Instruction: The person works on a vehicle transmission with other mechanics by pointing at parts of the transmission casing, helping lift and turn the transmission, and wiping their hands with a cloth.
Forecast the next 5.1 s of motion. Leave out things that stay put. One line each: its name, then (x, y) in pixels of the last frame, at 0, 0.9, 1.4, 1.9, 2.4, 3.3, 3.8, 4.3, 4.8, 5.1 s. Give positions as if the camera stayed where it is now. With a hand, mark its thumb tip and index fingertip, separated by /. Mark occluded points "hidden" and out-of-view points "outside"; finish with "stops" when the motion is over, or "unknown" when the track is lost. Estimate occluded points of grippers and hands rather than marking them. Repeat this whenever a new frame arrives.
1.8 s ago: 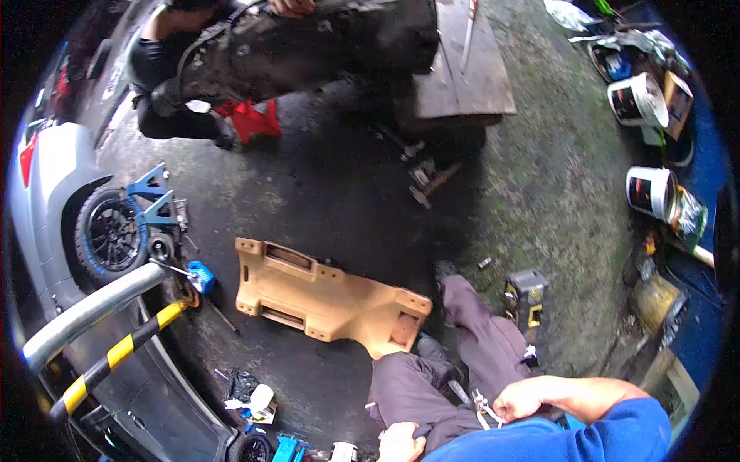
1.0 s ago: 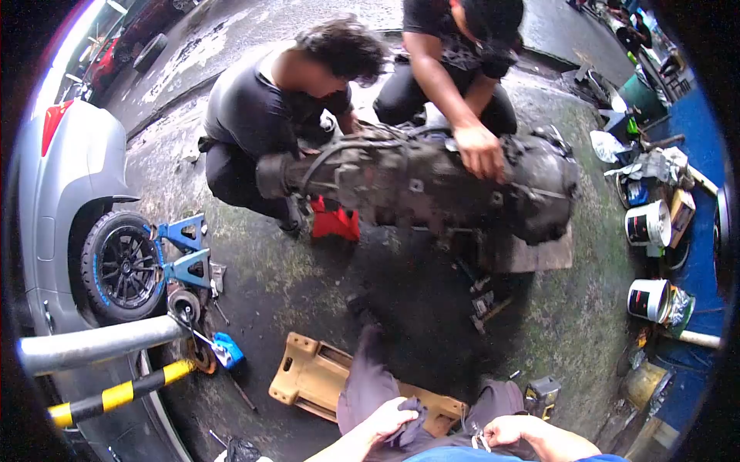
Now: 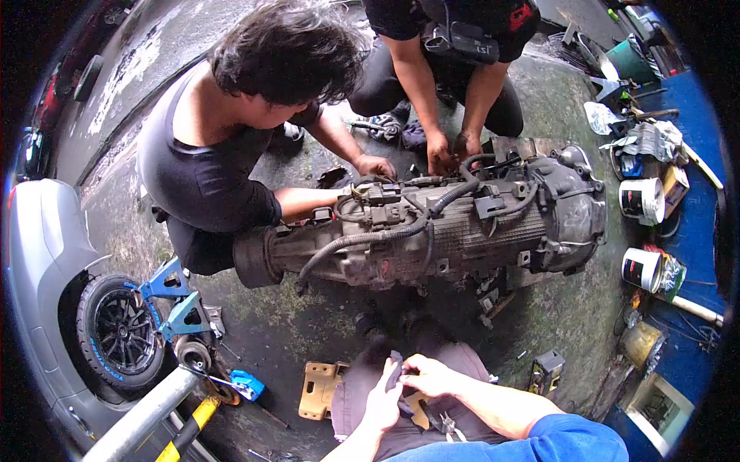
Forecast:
dark grey cloth: (395, 374) (334, 356) (321, 340) (333, 364) (283, 292) (312, 243) (322, 236) (325, 239) (317, 234) (318, 233)
small silver socket tool: hidden (351, 339) (350, 334) (388, 400) (376, 388) (384, 396) (389, 394) (392, 373) (397, 337) (401, 301)
left hand: (398, 385)/(395, 366) (322, 368)/(327, 350) (315, 362)/(316, 343) (323, 375)/(325, 359) (277, 333)/(267, 304) (300, 260)/(291, 229) (321, 253)/(319, 231) (322, 258)/(317, 238) (323, 240)/(315, 220) (324, 237)/(315, 221)
right hand: (402, 380)/(403, 371) (347, 354)/(348, 347) (347, 345)/(346, 347) (385, 406)/(393, 405) (372, 395)/(379, 393) (382, 403)/(387, 402) (384, 405)/(389, 407) (374, 404)/(382, 388) (380, 413)/(375, 406) (398, 321)/(401, 313)

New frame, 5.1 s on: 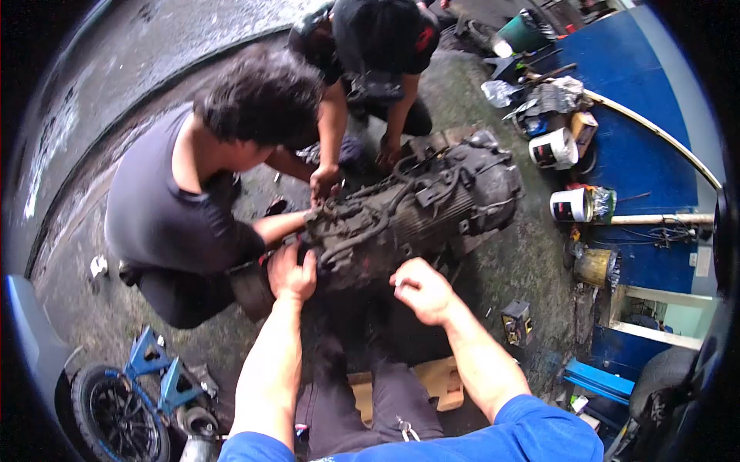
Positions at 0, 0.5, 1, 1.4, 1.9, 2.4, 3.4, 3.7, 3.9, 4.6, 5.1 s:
dark grey cloth: (303, 254) (305, 255) (307, 257) (308, 254) (308, 255) (309, 256) (311, 286) (304, 286) (358, 296) hidden hidden
small silver socket tool: (394, 278) (365, 189) (346, 183) (341, 185) (344, 170) (348, 166) hidden hidden hidden hidden hidden
small metal bolt: hidden hidden hidden hidden hidden hidden (465, 239) (469, 237) (459, 255) (433, 302) (418, 286)
left hand: (313, 255)/(300, 245) (313, 254)/(302, 245) (313, 254)/(301, 244) (314, 255)/(302, 243) (315, 253)/(303, 243) (314, 254)/(302, 243) (311, 252)/(305, 242) (301, 249)/(297, 239) (354, 284)/(348, 275) (431, 304)/(429, 300) (415, 287)/(415, 282)
right hand: (398, 293)/(398, 287) (369, 192)/(373, 185) (347, 183)/(350, 177) (346, 183)/(349, 179) (345, 171)/(349, 167) (349, 168)/(354, 164) (459, 247)/(473, 241) (470, 240)/(476, 240) (474, 271)/(476, 271) (440, 306)/(438, 304) (424, 290)/(422, 287)

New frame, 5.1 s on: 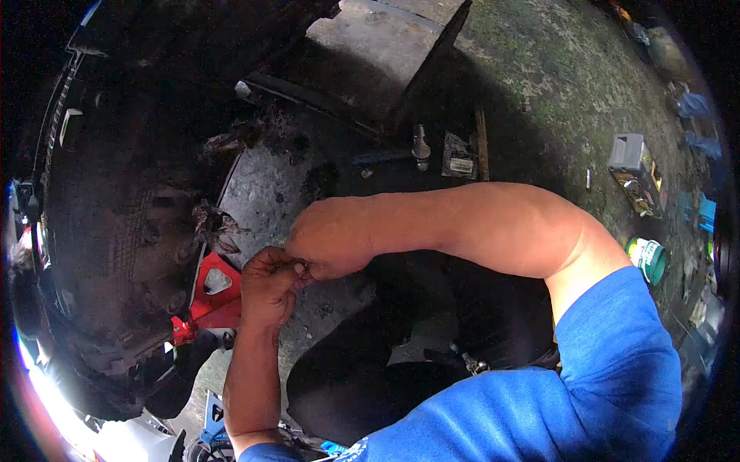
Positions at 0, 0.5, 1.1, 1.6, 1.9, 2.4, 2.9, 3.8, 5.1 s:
small metal bolt: (301, 267) (310, 269) (319, 264) (332, 270) (332, 272) (332, 273) (331, 275) (326, 294) (242, 245)
left hand: (301, 269)/(295, 258) (312, 270)/(306, 264) (318, 265)/(314, 261) (332, 272)/(328, 267) (332, 275)/(328, 269) (330, 277)/(326, 271) (330, 279)/(327, 272) (326, 298)/(323, 293) (251, 254)/(245, 244)
right hand: (313, 273)/(316, 259) (324, 271)/(324, 256) (289, 167)/(285, 182) (270, 76)/(238, 92) (272, 77)/(236, 92) (256, 67)/(228, 87) (286, 107)/(240, 126) (251, 175)/(210, 204) (234, 205)/(234, 208)

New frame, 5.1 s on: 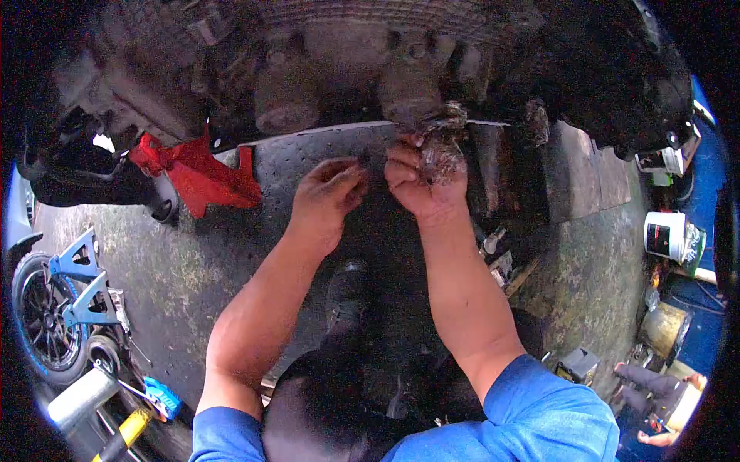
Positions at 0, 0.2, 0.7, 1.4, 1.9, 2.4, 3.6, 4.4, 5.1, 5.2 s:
small metal bolt: (363, 164) (349, 205) (345, 226) (349, 232) (348, 234) hidden hidden hidden hidden hidden
left hand: (364, 182)/(363, 167) (344, 200)/(345, 195) (344, 221)/(345, 218) (348, 228)/(349, 223) (347, 230)/(347, 226) (352, 238)/(351, 233) (352, 250)/(354, 246) (357, 249)/(359, 247) stops
right hand: (430, 138)/(417, 136) (445, 133)/(422, 134) (451, 129)/(420, 127) (433, 125)/(415, 128) (453, 131)/(414, 125) (430, 125)/(411, 131) (448, 108)/(427, 120) (437, 117)/(426, 128) (434, 120)/(419, 120) (430, 119)/(414, 119)

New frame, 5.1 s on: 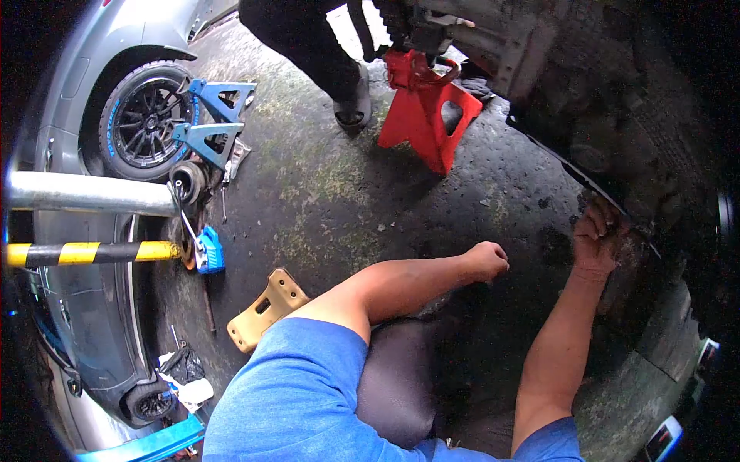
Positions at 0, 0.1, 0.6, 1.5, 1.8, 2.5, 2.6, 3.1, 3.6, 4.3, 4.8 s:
left hand: (509, 268)/(506, 265) (508, 268)/(505, 264) (506, 270)/(504, 265) (507, 269)/(506, 265) (507, 268)/(505, 265) (508, 261)/(508, 258) (511, 259)/(512, 256) (553, 216)/(556, 216) (607, 210)/(623, 216) (606, 203)/(608, 211) (615, 205)/(615, 210)
right hand: (626, 220)/(619, 213) (624, 217)/(617, 210) (627, 224)/(617, 218) (628, 226)/(615, 218) (629, 228)/(618, 218) (627, 230)/(616, 219) (626, 228)/(616, 215) (626, 246)/(616, 237) (658, 363)/(648, 351) (658, 393)/(651, 370) (661, 391)/(651, 374)

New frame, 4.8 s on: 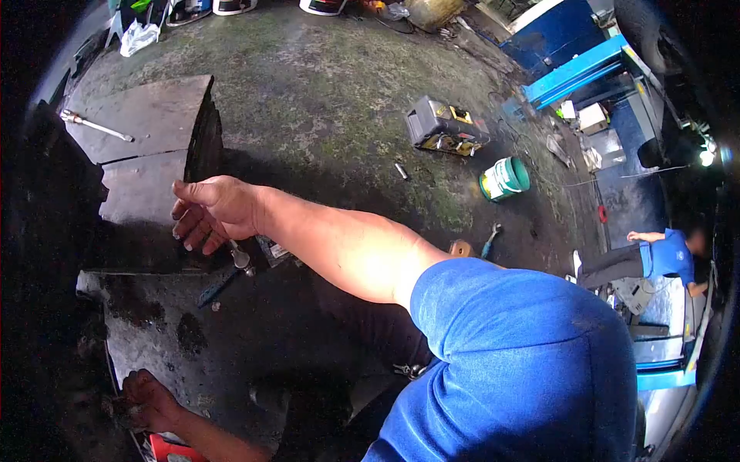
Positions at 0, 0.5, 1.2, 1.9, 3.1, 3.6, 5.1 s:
right hand: (178, 182)/(178, 220) (189, 174)/(174, 207) (196, 155)/(171, 182) (236, 128)/(222, 151) (216, 151)/(217, 159) (222, 155)/(220, 179) (195, 138)/(215, 108)

